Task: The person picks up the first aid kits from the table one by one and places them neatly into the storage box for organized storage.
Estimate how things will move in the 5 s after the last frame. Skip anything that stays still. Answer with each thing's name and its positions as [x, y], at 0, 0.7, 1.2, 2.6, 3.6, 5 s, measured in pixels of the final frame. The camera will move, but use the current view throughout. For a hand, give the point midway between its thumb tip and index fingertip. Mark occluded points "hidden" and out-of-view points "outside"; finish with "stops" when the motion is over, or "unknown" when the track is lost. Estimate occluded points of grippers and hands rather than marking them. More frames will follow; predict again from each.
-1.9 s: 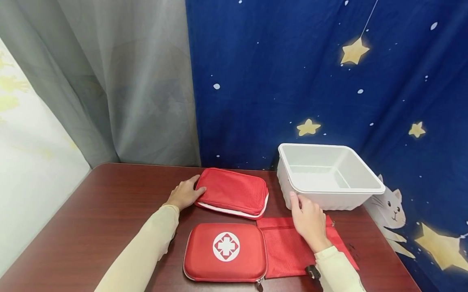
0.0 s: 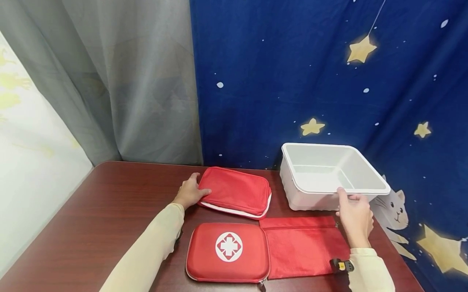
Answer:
soft red pouch with white zipper: [235, 192] [235, 192] [236, 191] [238, 191] [234, 177] [258, 148]
left hand: [199, 182] [203, 181] [204, 180] [207, 179] [198, 165] [212, 146]
right hand: [344, 193] [354, 194] [355, 194] [374, 190] [378, 189] [378, 189]

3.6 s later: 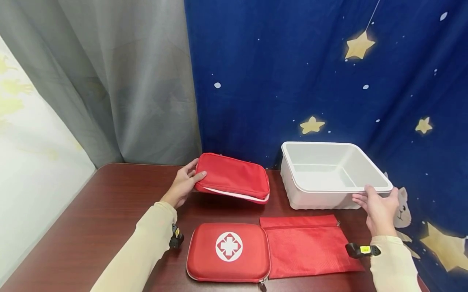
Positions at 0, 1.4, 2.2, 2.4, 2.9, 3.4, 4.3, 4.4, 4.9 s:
soft red pouch with white zipper: [233, 177] [254, 147] [287, 152] [292, 151] [304, 154] [311, 160] [310, 168] [310, 168] [314, 171]
left hand: [197, 166] [211, 146] [244, 146] [250, 145] [264, 146] [277, 148] [291, 152] [292, 153] [298, 158]

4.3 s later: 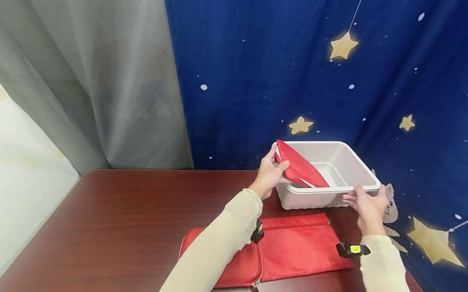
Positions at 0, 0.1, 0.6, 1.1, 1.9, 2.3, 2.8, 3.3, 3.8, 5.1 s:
soft red pouch with white zipper: [300, 168] [300, 168] [304, 171] [313, 178] stops
left hand: [280, 152] [281, 153] [287, 158] [291, 158] [265, 160] [255, 161] [232, 167] [228, 174] [222, 186] [212, 222]

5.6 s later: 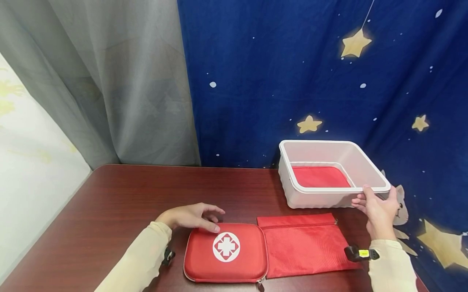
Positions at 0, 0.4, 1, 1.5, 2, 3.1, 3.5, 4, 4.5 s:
red hard first aid case with white cross: [225, 252] [225, 252] [225, 252] [227, 252] [228, 253] [235, 240] [238, 238] [244, 222] [248, 211]
left hand: [217, 223] [214, 232] [212, 235] [204, 239] [206, 237] [218, 212] [222, 208] [224, 196] [224, 187]

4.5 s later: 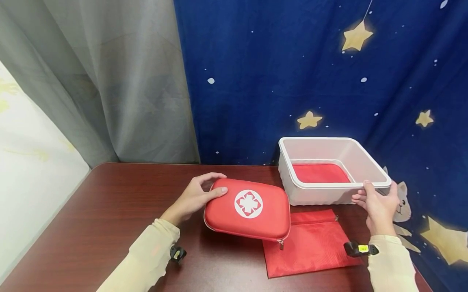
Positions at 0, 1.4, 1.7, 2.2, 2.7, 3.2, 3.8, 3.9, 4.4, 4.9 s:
red hard first aid case with white cross: [247, 209] [271, 173] [279, 168] [290, 164] [296, 163] [301, 163] [308, 161] stops
left hand: [223, 185] [238, 157] [244, 153] [256, 150] [262, 149] [268, 148] [277, 147] [278, 147] [279, 148] [284, 146]

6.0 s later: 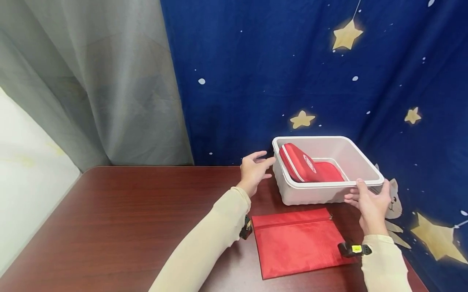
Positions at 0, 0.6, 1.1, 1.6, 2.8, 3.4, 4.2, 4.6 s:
left hand: [268, 156] [259, 179] [256, 190] [255, 201] [259, 211] [263, 221] [266, 227] [266, 229]

